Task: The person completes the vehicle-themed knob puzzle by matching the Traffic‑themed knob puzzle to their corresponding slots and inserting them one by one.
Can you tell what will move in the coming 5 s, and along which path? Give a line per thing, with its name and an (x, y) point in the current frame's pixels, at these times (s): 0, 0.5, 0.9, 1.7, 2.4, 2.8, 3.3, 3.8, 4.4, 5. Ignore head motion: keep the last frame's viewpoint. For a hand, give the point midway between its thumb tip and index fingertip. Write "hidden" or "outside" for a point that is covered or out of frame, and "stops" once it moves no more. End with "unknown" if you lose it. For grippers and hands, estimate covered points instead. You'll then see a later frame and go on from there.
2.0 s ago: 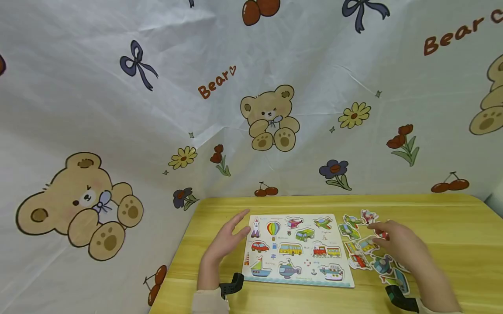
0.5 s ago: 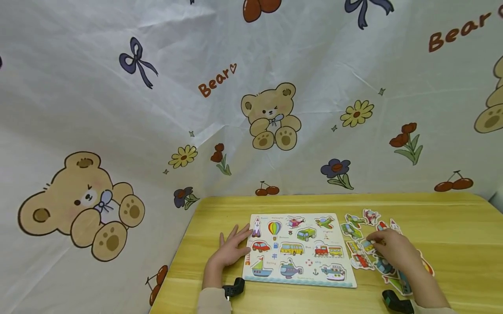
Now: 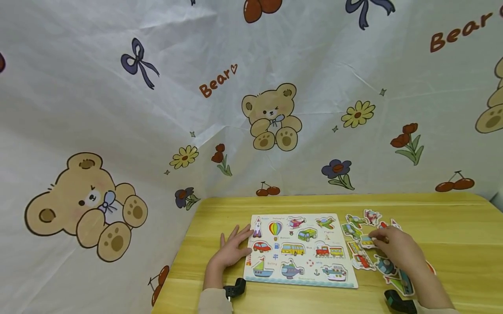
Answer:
yellow bus puzzle piece: (369, 241) (357, 235) (335, 235) (310, 246) (300, 248) (293, 249) stops
right hand: (375, 241) (363, 238) (340, 238) (314, 247) (304, 251) (298, 250) (294, 250) (294, 250) (293, 251) (316, 233)

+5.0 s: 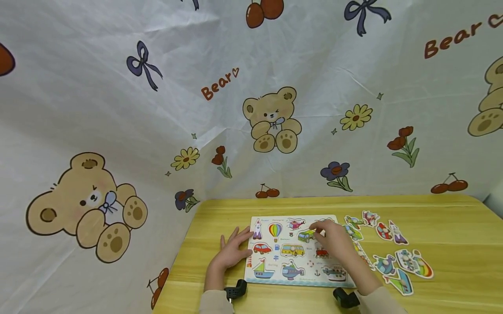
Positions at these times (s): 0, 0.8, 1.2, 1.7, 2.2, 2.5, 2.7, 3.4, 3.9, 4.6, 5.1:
green truck puzzle piece: (353, 233) (353, 233) (353, 233) (348, 231) (347, 231) (348, 231) (346, 230) (332, 231) (320, 235) (308, 236) (305, 237)
right hand: (316, 234) (351, 230) (353, 233) (353, 234) (353, 234) (353, 234) (353, 232) (338, 233) (325, 236) (314, 238) (309, 238)

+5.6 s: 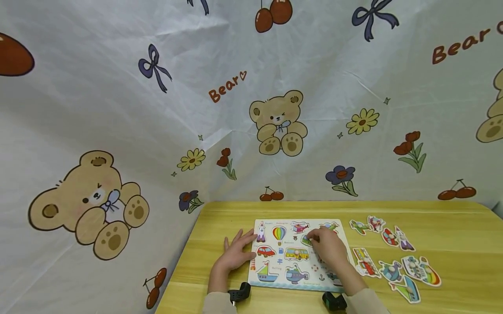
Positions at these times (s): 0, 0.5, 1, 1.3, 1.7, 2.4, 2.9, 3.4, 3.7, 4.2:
right hand: (314, 242) (313, 242) (313, 242) (313, 242) (313, 242) (338, 227) (359, 223) (365, 225) stops

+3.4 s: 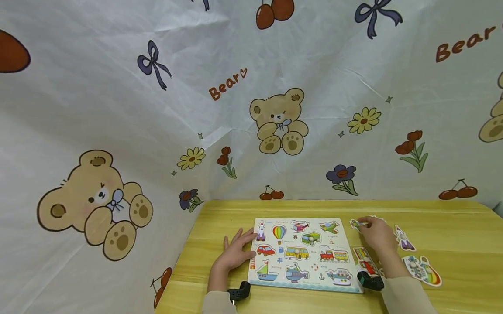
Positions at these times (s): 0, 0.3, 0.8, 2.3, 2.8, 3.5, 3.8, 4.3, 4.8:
green airplane puzzle piece: (358, 224) (358, 224) (358, 226) (355, 226) (345, 226) (333, 227) (331, 227) stops
right hand: (365, 225) (365, 225) (365, 227) (361, 227) (351, 226) (342, 228) (339, 227) (334, 227) (333, 228)

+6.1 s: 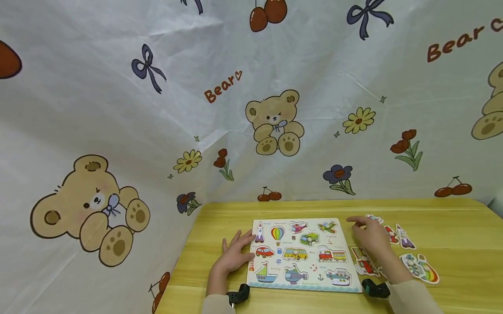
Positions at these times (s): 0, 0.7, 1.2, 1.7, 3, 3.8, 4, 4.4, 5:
red car puzzle piece: (391, 235) (391, 235) (390, 234) (390, 234) (388, 235) (366, 233) (356, 232) (340, 235) (313, 240)
right hand: (355, 225) (386, 227) (397, 231) (397, 234) (392, 236) (370, 234) (361, 234) (343, 237) (317, 242)

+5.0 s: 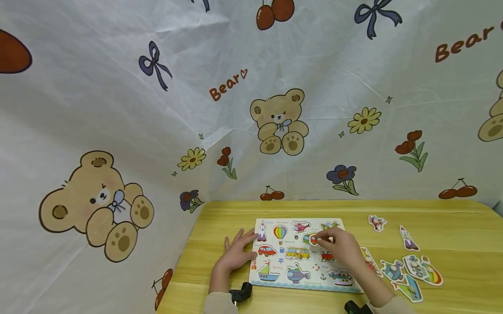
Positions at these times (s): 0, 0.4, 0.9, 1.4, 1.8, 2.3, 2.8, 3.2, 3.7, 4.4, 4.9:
red car puzzle piece: (317, 240) (303, 244) (287, 247) (274, 249) (267, 250) stops
right hand: (320, 242) (306, 246) (290, 250) (277, 250) (271, 252) (267, 253) (267, 254) (266, 254) (266, 254) (267, 254) (269, 248)

